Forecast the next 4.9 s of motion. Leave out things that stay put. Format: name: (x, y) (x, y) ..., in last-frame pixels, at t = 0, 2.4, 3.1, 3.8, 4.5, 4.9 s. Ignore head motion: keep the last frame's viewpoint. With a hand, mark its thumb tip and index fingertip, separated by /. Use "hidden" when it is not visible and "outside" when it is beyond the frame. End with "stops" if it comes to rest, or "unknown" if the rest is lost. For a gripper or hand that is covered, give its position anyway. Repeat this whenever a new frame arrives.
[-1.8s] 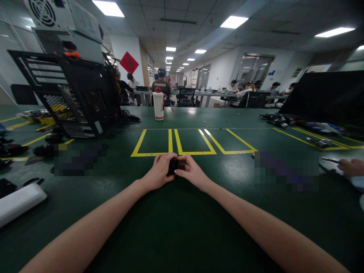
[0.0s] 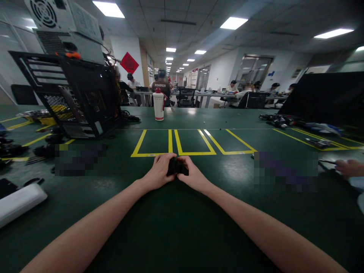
black computer mouse: (176, 167) hidden (178, 163) (176, 175) stops
right hand: (179, 175)/(177, 160) (200, 221)/(192, 203) (182, 163)/(181, 157) (181, 176)/(180, 167) (181, 174)/(180, 167) (180, 181)/(181, 170)

